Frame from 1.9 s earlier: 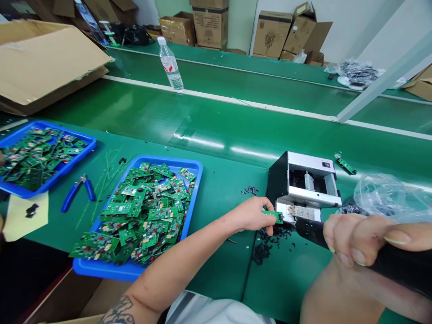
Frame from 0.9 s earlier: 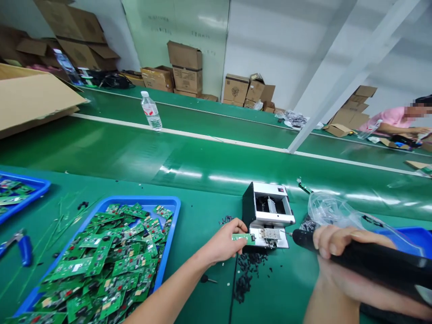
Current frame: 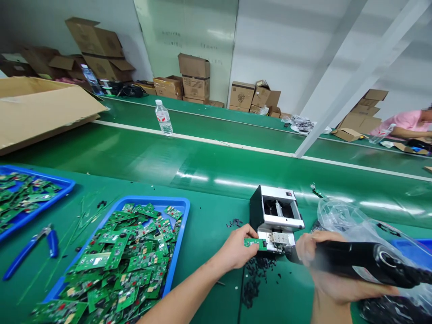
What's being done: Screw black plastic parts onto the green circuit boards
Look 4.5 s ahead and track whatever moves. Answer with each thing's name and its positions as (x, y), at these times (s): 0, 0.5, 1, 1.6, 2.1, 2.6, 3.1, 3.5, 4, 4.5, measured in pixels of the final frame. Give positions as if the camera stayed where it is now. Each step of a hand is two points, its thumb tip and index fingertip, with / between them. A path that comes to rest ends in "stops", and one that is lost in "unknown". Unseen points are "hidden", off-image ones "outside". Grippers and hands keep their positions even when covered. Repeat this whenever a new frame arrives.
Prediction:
black electric screwdriver: (348, 260) (345, 259) (339, 261) (353, 253) (298, 251) (305, 261) stops
small green circuit board: (255, 244) (258, 245) (258, 245) (254, 238) (229, 222) (223, 220) (223, 222) (229, 238) (238, 246) (239, 249)
left hand: (256, 246)/(256, 240) (257, 247)/(257, 240) (257, 247)/(257, 241) (254, 241)/(251, 233) (231, 223)/(226, 216) (233, 226)/(227, 217) (230, 222)/(228, 221) (238, 233)/(234, 233) (250, 259)/(245, 249) (248, 265)/(246, 254)
right hand: (419, 305)/(318, 239) outside/(315, 238) (366, 281)/(303, 246) (420, 281)/(332, 229) (295, 229)/(296, 226) (281, 261)/(276, 254) (249, 276)/(242, 274) (251, 252)/(243, 251) (250, 258)/(242, 256) (251, 261)/(244, 258)

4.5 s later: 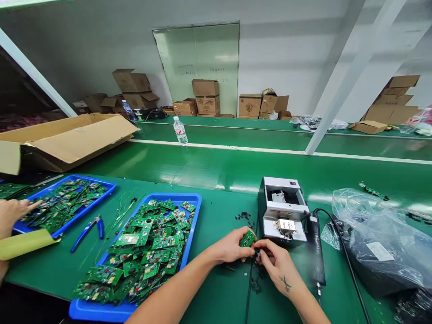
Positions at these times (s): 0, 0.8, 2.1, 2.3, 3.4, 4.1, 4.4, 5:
black electric screwdriver: (316, 252) (316, 252) (316, 252) (316, 252) (337, 213) (321, 207) (329, 211) (320, 210)
small green circuit board: (248, 239) (255, 248) (256, 246) (257, 232) (261, 230) stops
small black plastic part: (257, 251) (267, 240) (269, 242) hidden hidden hidden hidden hidden
left hand: (256, 254)/(255, 244) (261, 251)/(260, 241) (260, 247)/(264, 243) (262, 235)/(262, 234) (266, 231)/(262, 230) stops
right hand: (260, 250)/(254, 249) (272, 247)/(270, 242) (277, 253)/(274, 241) (317, 236)/(323, 231) (429, 237)/(319, 199) (379, 221)/(304, 202) (401, 231)/(308, 205) (387, 227)/(302, 205)

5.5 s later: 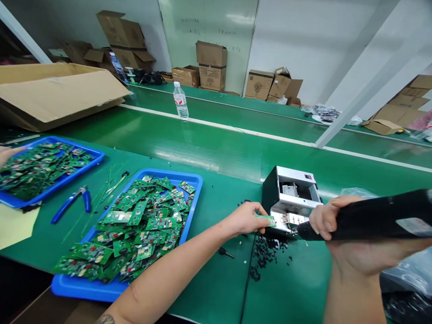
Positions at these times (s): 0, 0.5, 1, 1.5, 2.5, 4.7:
black electric screwdriver: (371, 219) (347, 190) (327, 193) (379, 214) (366, 217) (310, 240)
small green circuit board: (266, 221) (266, 220) (265, 219) (264, 220) (265, 219) (247, 167)
left hand: (273, 223)/(267, 220) (272, 223)/(267, 221) (273, 223)/(268, 220) (270, 223)/(266, 221) (271, 224)/(266, 220) (185, 192)/(191, 186)
right hand: outside/(336, 204) (418, 202)/(310, 181) (391, 200)/(299, 189) outside/(338, 204) outside/(328, 204) (312, 219)/(315, 226)

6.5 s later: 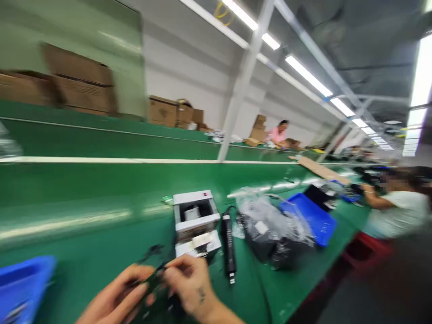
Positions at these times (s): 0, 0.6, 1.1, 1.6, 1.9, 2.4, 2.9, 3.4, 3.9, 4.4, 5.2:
black electric screwdriver: (229, 245) (229, 245) (229, 245) (229, 245) (232, 239) (243, 231) (260, 221) (225, 224) (224, 219) (198, 216) (223, 219)
small green circuit board: (145, 286) (152, 291) (152, 293) (161, 282) (178, 264) stops
small black plastic part: (161, 268) (171, 277) (169, 279) hidden hidden hidden hidden hidden hidden hidden hidden
right hand: (165, 273)/(167, 274) (171, 279)/(170, 280) (171, 281)/(169, 284) (231, 229)/(230, 226) (226, 234)/(234, 231) (235, 227)/(236, 220) (283, 210)/(251, 214) (254, 222)/(212, 220) (258, 209)/(209, 213) (232, 205)/(188, 211) (258, 211)/(213, 212)

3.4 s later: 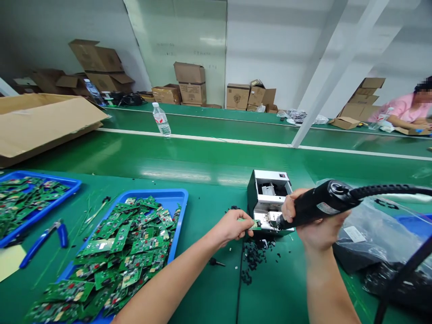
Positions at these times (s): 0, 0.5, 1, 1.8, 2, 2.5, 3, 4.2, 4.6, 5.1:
black electric screwdriver: (316, 205) (324, 198) (291, 188) (322, 198) (312, 201) (315, 208) (300, 200) (312, 218) (299, 225) (293, 224)
small green circuit board: (252, 224) (252, 225) (252, 225) (252, 225) (252, 225) (253, 226) (253, 225) (245, 220) (240, 220) (240, 216)
left hand: (256, 224)/(253, 225) (257, 224)/(254, 226) (257, 223)/(253, 226) (257, 224)/(254, 226) (258, 223)/(253, 226) (257, 224)/(254, 226) (257, 224)/(255, 226) (244, 220)/(243, 221) (244, 220)/(242, 218) (245, 221)/(239, 222)
right hand: (362, 216)/(294, 198) (376, 202)/(298, 189) (330, 187)/(273, 182) (375, 205)/(299, 190) (363, 206)/(295, 194) (372, 214)/(296, 198) (352, 206)/(281, 193) (331, 197)/(308, 201) (295, 211)/(300, 215) (270, 239)/(270, 240)

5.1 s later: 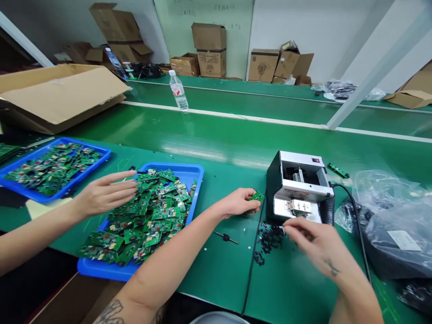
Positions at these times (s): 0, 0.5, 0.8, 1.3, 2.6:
small green circuit board: (256, 199) (257, 200) (264, 211) (273, 212) (271, 217)
small black plastic part: hidden hidden (266, 232) (285, 215) (284, 218)
left hand: (261, 205)/(255, 204) (262, 204)/(259, 202) (263, 211)/(261, 210) (273, 212)/(273, 211) (274, 217)/(280, 215)
right hand: (288, 227)/(287, 227) (265, 228)/(265, 235) (268, 231)/(267, 235) (290, 215)/(290, 211) (287, 221)/(287, 219)

